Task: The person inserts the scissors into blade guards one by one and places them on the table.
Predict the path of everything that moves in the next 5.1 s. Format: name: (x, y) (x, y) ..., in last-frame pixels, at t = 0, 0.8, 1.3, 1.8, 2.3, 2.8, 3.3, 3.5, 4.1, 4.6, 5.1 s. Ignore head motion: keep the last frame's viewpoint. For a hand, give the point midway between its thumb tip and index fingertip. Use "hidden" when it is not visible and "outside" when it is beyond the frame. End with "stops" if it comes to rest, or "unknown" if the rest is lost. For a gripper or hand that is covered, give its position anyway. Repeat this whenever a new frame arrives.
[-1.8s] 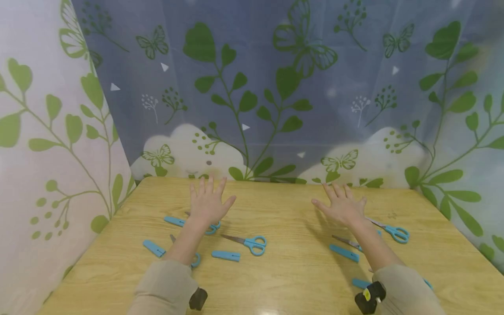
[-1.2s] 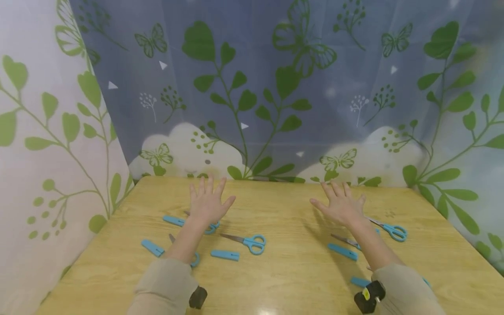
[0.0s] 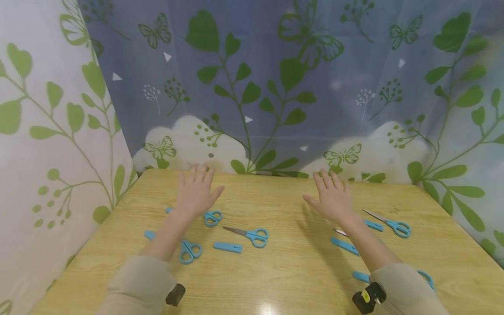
blue-handled scissors: (250, 234) (250, 234) (250, 234) (250, 234) (250, 234) (249, 235) (251, 235) (254, 235) (260, 230) (267, 221) (275, 221)
blue blade guard: (228, 247) (228, 247) (228, 247) (228, 247) (228, 247) (234, 250) (232, 252) (231, 251) (231, 243) (229, 226) (229, 221)
left hand: (220, 176) (213, 199) (219, 220) (228, 235) (229, 241) (228, 242) (225, 242) (225, 241) (224, 233) (221, 221) (221, 215)
right hand: (306, 183) (285, 195) (267, 214) (258, 221) (254, 228) (252, 231) (258, 234) (261, 233) (265, 226) (272, 217) (278, 216)

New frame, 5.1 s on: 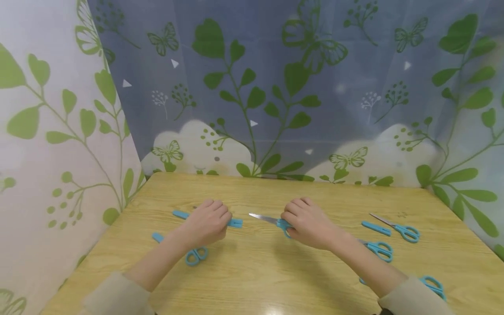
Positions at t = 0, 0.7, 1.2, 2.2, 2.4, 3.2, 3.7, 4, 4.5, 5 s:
blue blade guard: (234, 223) (241, 223) (242, 223) (245, 222) (245, 222) (241, 223) (243, 224) (243, 224) (247, 227) (252, 227)
left hand: (226, 218) (231, 218) (233, 218) (236, 217) (236, 217) (235, 217) (236, 218) (236, 218) (240, 221) (243, 221)

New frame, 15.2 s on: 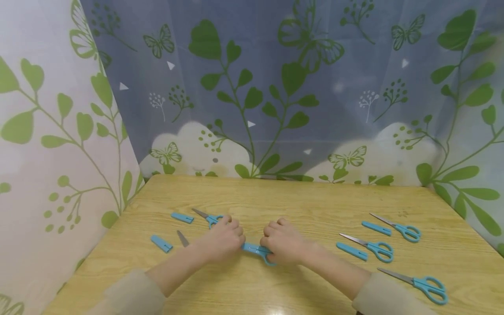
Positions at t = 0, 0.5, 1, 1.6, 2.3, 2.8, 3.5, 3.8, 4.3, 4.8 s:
blue-handled scissors: (263, 251) (263, 257) (258, 258) (254, 259) stops
blue blade guard: (250, 248) (250, 254) (245, 253) (238, 251) stops
left hand: (239, 239) (238, 244) (235, 244) (220, 220) (190, 211) (184, 210) (187, 215) (187, 216) stops
right hand: (267, 248) (266, 254) (261, 254) (248, 226) (233, 205) (221, 204) (217, 213) (216, 218) (220, 221) (223, 222)

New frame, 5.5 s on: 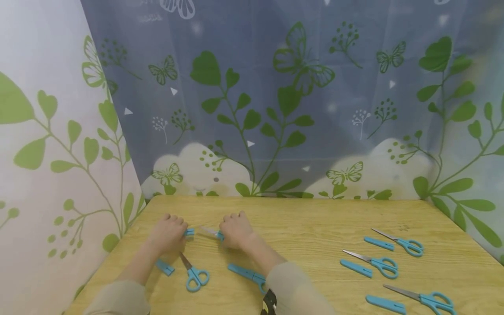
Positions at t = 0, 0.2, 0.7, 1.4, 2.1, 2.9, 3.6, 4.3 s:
small blue-handled scissors: (219, 235) (221, 232) (232, 223) (259, 234) (275, 246) (280, 249) (274, 254) (274, 256)
short blue blade guard: (189, 233) (190, 231) (195, 224) (223, 229) (234, 238) (246, 243) (252, 249) (256, 250)
left hand: (186, 231) (188, 228) (195, 223) (221, 229) (232, 238) (243, 244) (250, 249) (252, 252)
right hand: (225, 233) (227, 228) (238, 221) (263, 231) (280, 243) (285, 247) (279, 251) (279, 253)

